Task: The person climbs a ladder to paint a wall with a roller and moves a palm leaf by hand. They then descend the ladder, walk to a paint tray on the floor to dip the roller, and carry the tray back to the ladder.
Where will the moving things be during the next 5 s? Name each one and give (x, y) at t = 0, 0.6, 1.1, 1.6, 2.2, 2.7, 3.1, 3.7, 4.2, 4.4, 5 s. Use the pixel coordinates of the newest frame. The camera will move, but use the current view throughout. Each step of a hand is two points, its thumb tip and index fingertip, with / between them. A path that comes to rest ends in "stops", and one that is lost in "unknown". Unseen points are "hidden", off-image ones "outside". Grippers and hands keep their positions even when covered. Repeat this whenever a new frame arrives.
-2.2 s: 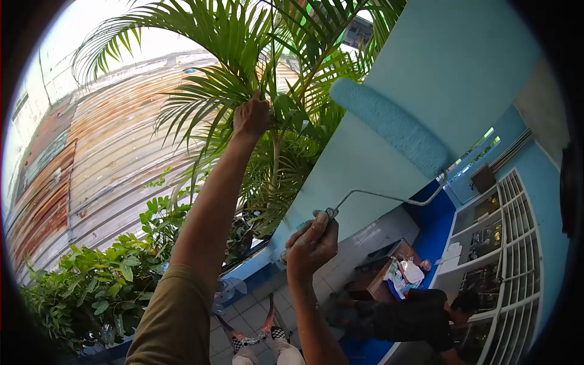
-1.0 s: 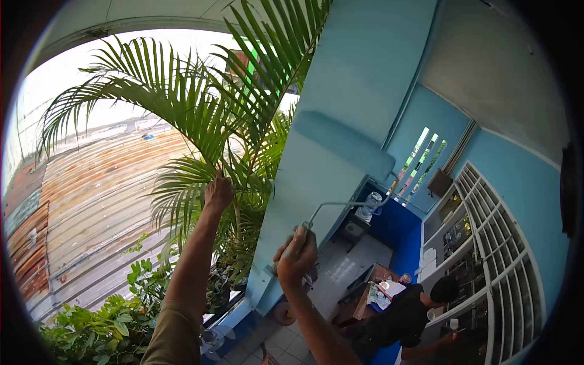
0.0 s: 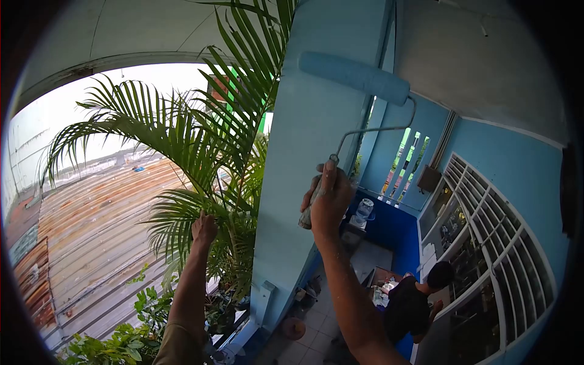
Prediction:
paint roller with light blue sleeve: (355, 78) (309, 249) (347, 321) (352, 344) outside outside outside outside outside outside outside
small wooden-handled paintbrush: hidden hidden hidden (253, 336) outside outside outside outside outside outside hidden
left hand: (211, 225)/(212, 223) (213, 221)/(211, 216) (227, 213)/(225, 202) (254, 337)/(253, 333) outside outside outside stops
right hand: (332, 163)/(315, 175) (300, 312)/(293, 316) outside outside outside outside outside outside stops

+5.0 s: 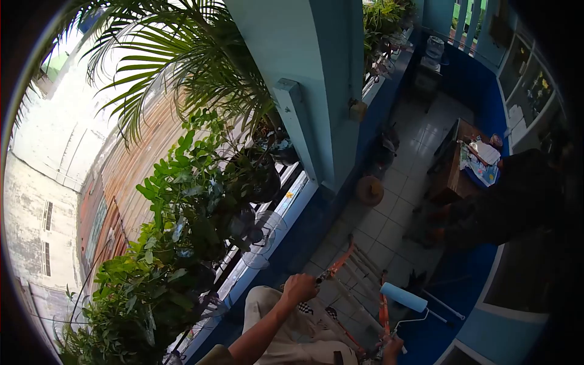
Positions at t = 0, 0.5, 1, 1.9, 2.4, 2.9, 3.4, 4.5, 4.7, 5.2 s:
paint roller with light blue sleeve: (403, 297) (416, 257) (301, 33) (270, 36) (239, 42) (261, 42) (280, 48) (268, 49) (268, 50) (229, 54)
small wooden-handled paintbrush: hidden hidden (290, 291) (270, 144) (274, 146) hidden hidden hidden hidden hidden
left hand: (316, 290)/(310, 287) (317, 289)/(312, 285) (314, 287)/(315, 286) (293, 113)/(278, 112) (296, 112)/(276, 106) (320, 273)/(309, 276) (319, 286)/(313, 282) stops
right hand: (386, 335)/(383, 336) (394, 321)/(392, 321) (400, 144)/(398, 132) (357, 52)/(367, 42) (313, 58)/(322, 47) (335, 71)/(347, 57) (358, 89)/(367, 73) (353, 79)/(364, 64) (356, 71)/(367, 56) (297, 62)/(305, 54)

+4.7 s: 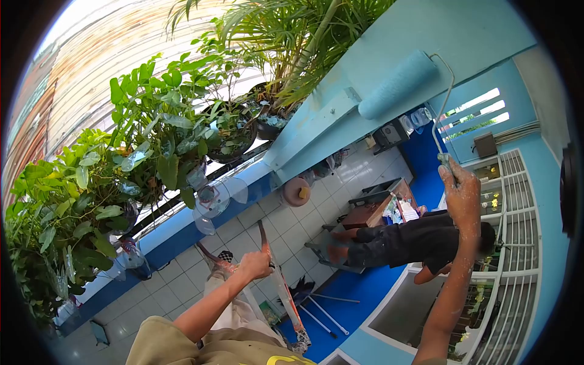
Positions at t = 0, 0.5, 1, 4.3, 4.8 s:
paint roller with light blue sleeve: (397, 86) (369, 54) (386, 71) hidden hidden
right hand: (443, 167)/(447, 157) (418, 124)/(418, 118) (429, 147)/(434, 139) unknown

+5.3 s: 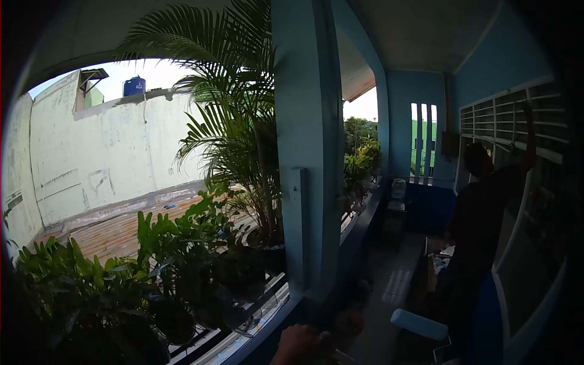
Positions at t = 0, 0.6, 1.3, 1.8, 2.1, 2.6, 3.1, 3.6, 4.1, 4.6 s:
paint roller with light blue sleeve: (420, 325) (423, 326) outside outside outside hidden hidden hidden hidden hidden
left hand: (329, 332)/(315, 340) (324, 329)/(310, 333) outside outside unknown
right hand: outside outside/(435, 364) outside outside outside unknown

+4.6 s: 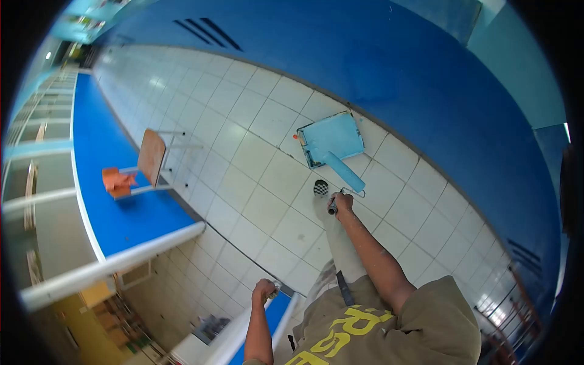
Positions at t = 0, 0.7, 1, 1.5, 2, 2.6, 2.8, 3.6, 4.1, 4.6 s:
paint roller with light blue sleeve: (345, 172) (321, 136) (321, 145) (321, 143) (323, 145) (341, 160) (357, 172) (465, 264) (488, 279) (501, 282)
light blue paint tray: (331, 140) (331, 140) (331, 140) (331, 140) (334, 140) (354, 157) (370, 169) (475, 264) (492, 280) (503, 283)
paintbrush with orange-tipped handle: (298, 137) (298, 137) (298, 137) (298, 137) (299, 140) (316, 151) (329, 160) (460, 263) (489, 279) (502, 284)
small wooden-handled paintbrush: (275, 291) (278, 159) (280, 116) (309, 115) (310, 124) (332, 133) (347, 139) (472, 225) (497, 252) (509, 263)
left hand: (273, 287)/(271, 288) (263, 141)/(262, 141) (287, 116)/(288, 117) (321, 114)/(316, 117) (319, 121)/(316, 123) (344, 132)/(338, 133) (361, 138)/(356, 140) (483, 224)/(477, 230) (505, 252)/(499, 256) (514, 262)/(511, 265)
right hand: (332, 194)/(332, 195) (301, 154)/(298, 157) (289, 164)/(288, 166) (333, 174)/(334, 173) (339, 164)/(339, 162) (354, 185)/(355, 183) (370, 200)/(371, 197) (462, 295)/(463, 291) (481, 302)/(481, 299) (494, 301)/(493, 299)

